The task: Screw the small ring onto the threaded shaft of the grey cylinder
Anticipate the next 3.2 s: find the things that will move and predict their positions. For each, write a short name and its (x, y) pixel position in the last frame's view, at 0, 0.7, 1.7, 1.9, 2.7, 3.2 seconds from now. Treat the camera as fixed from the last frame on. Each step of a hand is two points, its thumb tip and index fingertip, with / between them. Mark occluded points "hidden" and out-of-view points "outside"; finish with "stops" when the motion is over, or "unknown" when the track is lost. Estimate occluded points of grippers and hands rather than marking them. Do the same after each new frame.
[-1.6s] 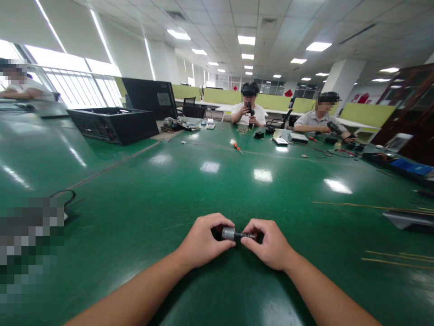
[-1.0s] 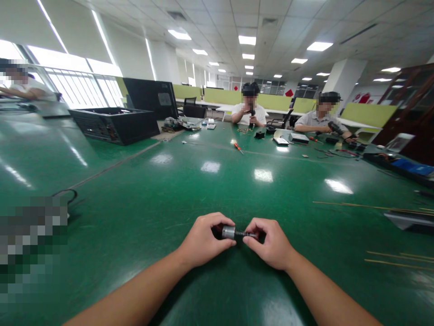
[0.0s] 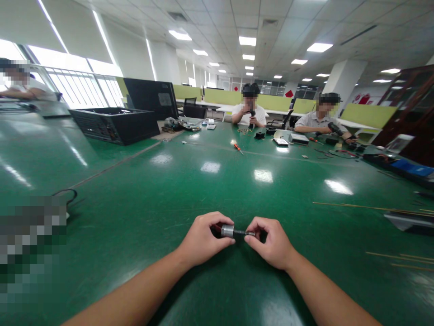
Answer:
left hand: (232, 241)/(234, 229) (232, 240)/(234, 228) (232, 238)/(233, 225) (232, 238)/(233, 225) (231, 234)/(231, 222) (230, 233)/(231, 220)

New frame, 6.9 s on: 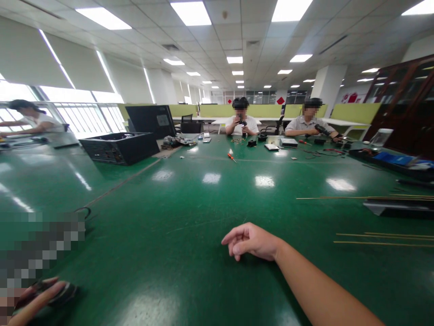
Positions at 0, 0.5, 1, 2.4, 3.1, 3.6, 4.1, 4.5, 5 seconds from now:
right hand: (232, 255)/(223, 246) (231, 255)/(223, 246) (232, 236)/(229, 226) (234, 234)/(232, 232) stops

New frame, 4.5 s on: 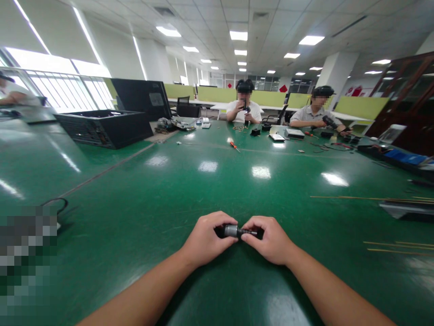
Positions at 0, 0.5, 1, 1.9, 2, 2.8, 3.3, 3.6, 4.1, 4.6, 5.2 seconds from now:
right hand: (244, 237)/(242, 237) (243, 237)/(242, 236) (243, 236)/(244, 236) (243, 236)/(244, 237) (243, 236)/(245, 237) (245, 234)/(247, 236) (246, 234)/(247, 235) (247, 233)/(248, 234) (247, 231)/(250, 233) (249, 229)/(251, 232) (249, 228)/(252, 230)

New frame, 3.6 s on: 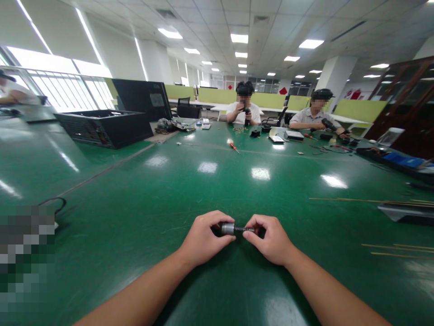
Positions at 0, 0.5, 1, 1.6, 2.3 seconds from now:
right hand: (246, 234)/(247, 235) (246, 232)/(249, 234) (248, 230)/(250, 233) (248, 228)/(251, 231) (251, 224)/(254, 228)

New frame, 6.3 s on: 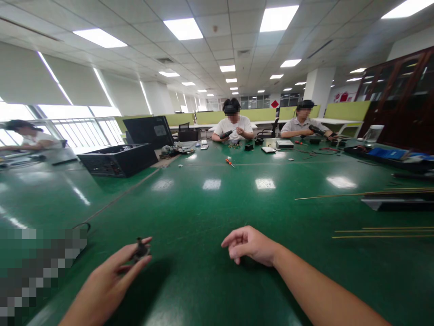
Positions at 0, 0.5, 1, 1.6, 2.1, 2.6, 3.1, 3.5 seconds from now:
grey cylinder with threaded shaft and ring: (140, 251) (229, 236) stops
left hand: (161, 253)/(164, 240) (232, 241)/(235, 232) (229, 240)/(232, 229) stops
right hand: (229, 256)/(223, 246) (241, 241)/(233, 226) (239, 241)/(233, 234) (234, 238)/(232, 238) stops

